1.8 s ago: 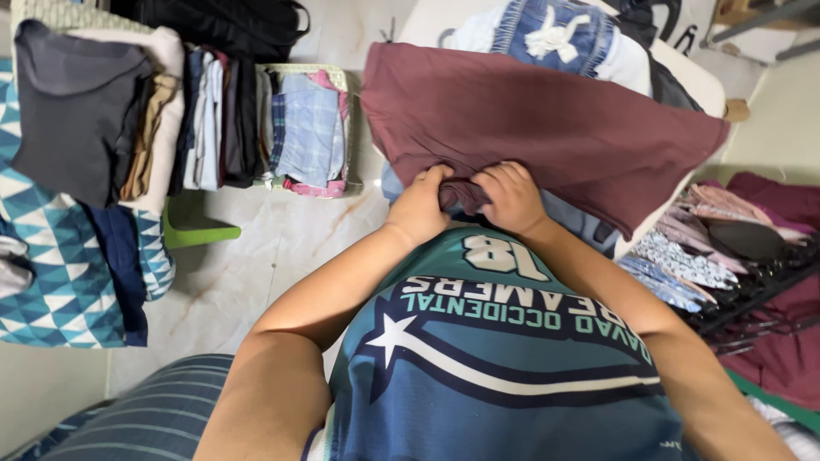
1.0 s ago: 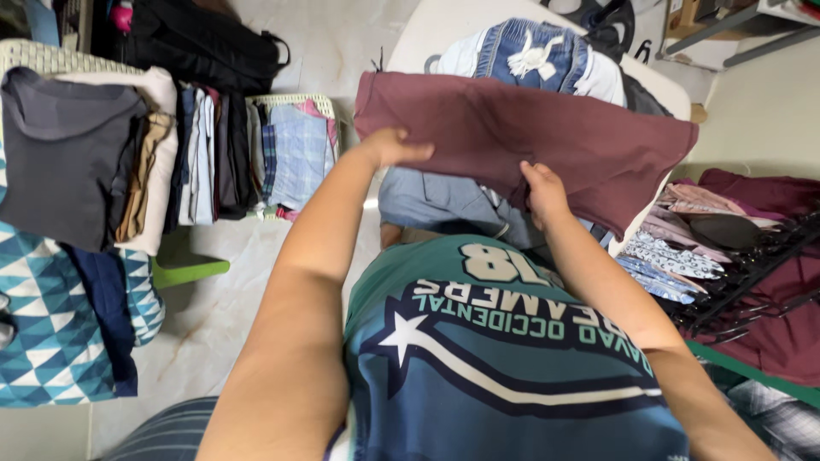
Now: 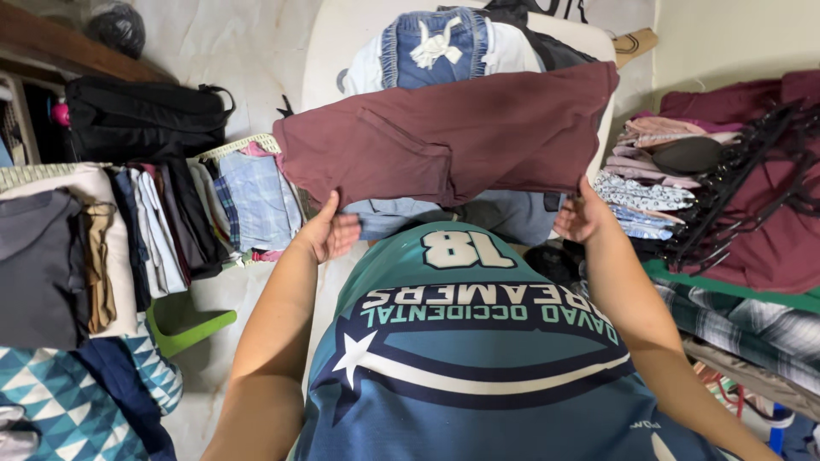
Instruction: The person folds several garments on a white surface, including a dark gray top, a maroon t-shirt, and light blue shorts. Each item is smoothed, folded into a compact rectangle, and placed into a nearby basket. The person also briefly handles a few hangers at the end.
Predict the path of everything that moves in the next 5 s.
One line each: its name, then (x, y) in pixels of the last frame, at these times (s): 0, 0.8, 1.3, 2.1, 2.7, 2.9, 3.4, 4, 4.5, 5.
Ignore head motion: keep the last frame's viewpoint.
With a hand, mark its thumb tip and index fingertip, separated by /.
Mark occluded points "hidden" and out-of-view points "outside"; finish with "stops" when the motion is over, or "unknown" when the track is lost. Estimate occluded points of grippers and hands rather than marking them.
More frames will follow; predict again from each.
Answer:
maroon t-shirt: (451, 138) (452, 143) (455, 144) (466, 141) (391, 153) (394, 154) (399, 166) (382, 165) (377, 157) (390, 167)
left hand: (329, 194)/(351, 219) (316, 183)/(321, 189) (315, 198)/(318, 187) (299, 169)/(307, 171) (316, 157)/(322, 155) (313, 165)/(314, 163) (326, 131)/(319, 141) (309, 135)/(291, 130) (411, 205)/(418, 151) (352, 156)/(325, 99)
right hand: (583, 177)/(562, 197) (609, 182)/(604, 177) (634, 178)/(631, 161) (553, 106)/(544, 42) (428, 138)/(423, 126) (458, 92)/(456, 77) (444, 105)/(451, 91) (447, 91)/(446, 84) (441, 83)/(447, 74) (433, 134)/(449, 120)

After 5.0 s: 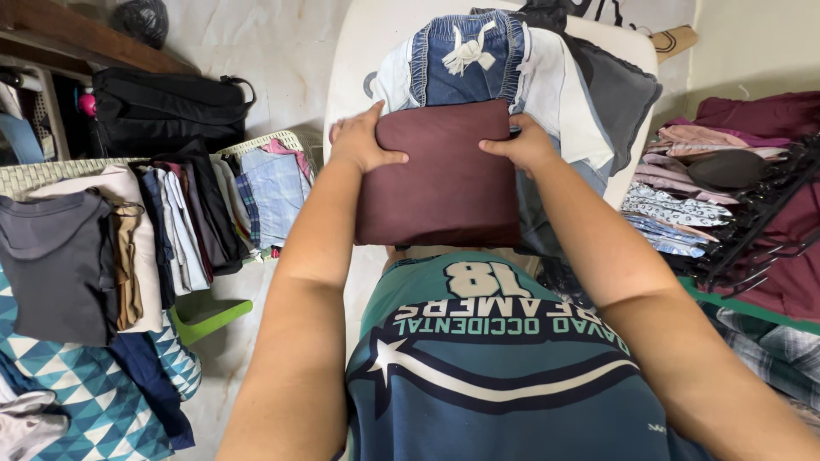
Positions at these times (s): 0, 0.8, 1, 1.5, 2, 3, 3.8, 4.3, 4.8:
maroon t-shirt: (438, 175) (572, 24) (518, 66) (491, 142) (500, 147) (511, 142) (449, 120) (449, 142) (453, 140)
left hand: (402, 164)/(377, 103) (391, 75)/(401, 44) (427, 139)/(438, 120) (426, 182)/(408, 169) (420, 205)/(406, 164) (428, 177)/(419, 151) (405, 202)/(409, 185) (427, 144)/(413, 126) (432, 183)/(407, 179)
right hand: (486, 145)/(502, 130) (658, 50)/(671, 28) (629, 128)/(645, 88) (580, 187)/(582, 188) (578, 188)/(576, 164) (587, 167)/(583, 146) (429, 186)/(433, 121) (472, 227)/(452, 189) (493, 225)/(485, 197)

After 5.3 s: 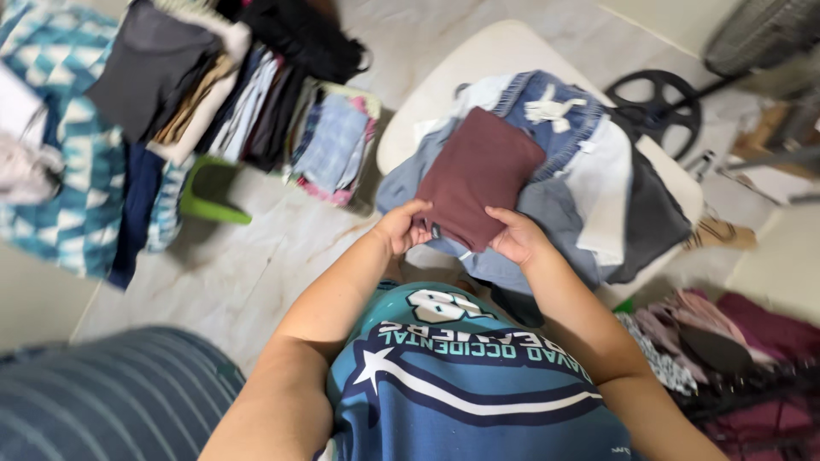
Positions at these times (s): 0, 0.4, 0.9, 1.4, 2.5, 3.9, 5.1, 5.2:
maroon t-shirt: (477, 177) (416, 180) (262, 131) (140, 5) (217, 28) stops
light blue shorts: (557, 173) (557, 173) (557, 173) (557, 173) (557, 173) (560, 116) (783, 6) outside
left hand: (430, 199)/(441, 200) (375, 201)/(395, 202) (216, 152)/(227, 132) (86, 63)/(116, 52) (232, 96)/(225, 80) (512, 100)/(499, 86) outside outside
right hand: (489, 209)/(480, 196) (400, 222)/(400, 198) (333, 112)/(312, 113) outside (388, 65)/(394, 52) (516, 178)/(524, 171) unknown

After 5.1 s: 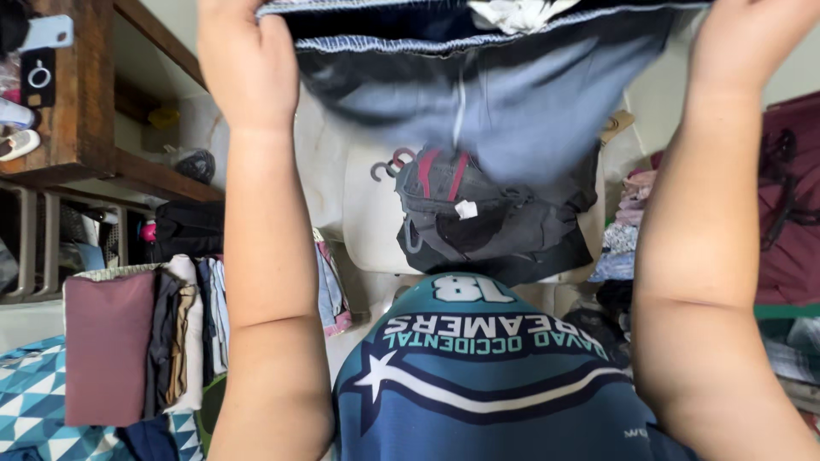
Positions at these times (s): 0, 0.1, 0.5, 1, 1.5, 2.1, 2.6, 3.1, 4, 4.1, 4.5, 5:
light blue shorts: (480, 83) (511, 52) (446, 180) (440, 175) (440, 192) (444, 190) (434, 205) (421, 218) (399, 200) (407, 201) (439, 205) (469, 200)
left hand: (266, 25)/(278, 7) (273, 69)/(281, 42) (379, 278)/(376, 261) (357, 227)/(354, 210) (382, 300)/(391, 272) (387, 285)/(390, 269) (426, 262)/(438, 259) (413, 202)/(426, 190) (393, 195)/(354, 147) (392, 225)/(369, 194) (416, 259)/(403, 232) (353, 222)/(341, 216)

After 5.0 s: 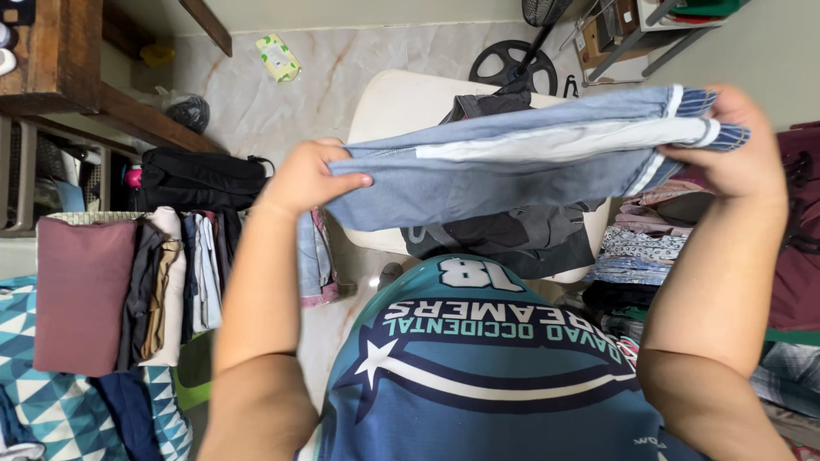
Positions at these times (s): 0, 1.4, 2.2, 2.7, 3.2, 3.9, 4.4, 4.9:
light blue shorts: (512, 160) (451, 206) (461, 205) (462, 208) (472, 200) (518, 184) (511, 197) (451, 209)
left hand: (362, 186)/(350, 178) (352, 240)/(333, 211) (376, 230)/(356, 223) (384, 228)/(367, 229) (377, 230)/(386, 221) (569, 217)/(534, 156) (492, 196)/(487, 145) (351, 232)/(351, 224)
right hand: (658, 145)/(679, 111) (540, 249)/(568, 218) (479, 221)/(492, 188) (479, 217)/(495, 188) (492, 198)/(492, 182) (586, 220)/(544, 217) (556, 236)/(552, 240) (556, 237)/(559, 236)

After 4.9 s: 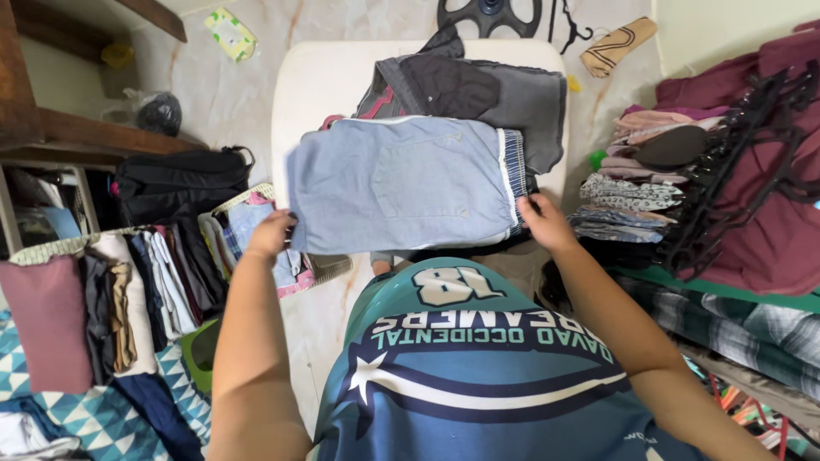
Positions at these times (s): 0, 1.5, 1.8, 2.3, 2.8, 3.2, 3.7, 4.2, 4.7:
light blue shorts: (404, 183) (418, 187) (414, 184) (426, 180) (420, 181) (421, 184) (419, 185) (422, 191) (479, 174)
left hand: (300, 219)/(303, 209) (371, 237)/(376, 159) (357, 203)/(312, 161) (348, 220)/(331, 218) (330, 235)/(330, 229) (319, 241)/(322, 243) (325, 237)/(334, 233) (336, 237)/(335, 228) (502, 240)/(492, 226)
right hand: (519, 202)/(527, 200) (464, 203)/(486, 161) (469, 201)/(489, 163) (432, 248)/(418, 217) (436, 237)/(431, 222) (441, 214)/(444, 211) (439, 220)/(441, 216) (429, 266)/(418, 228) (442, 265)/(443, 240)

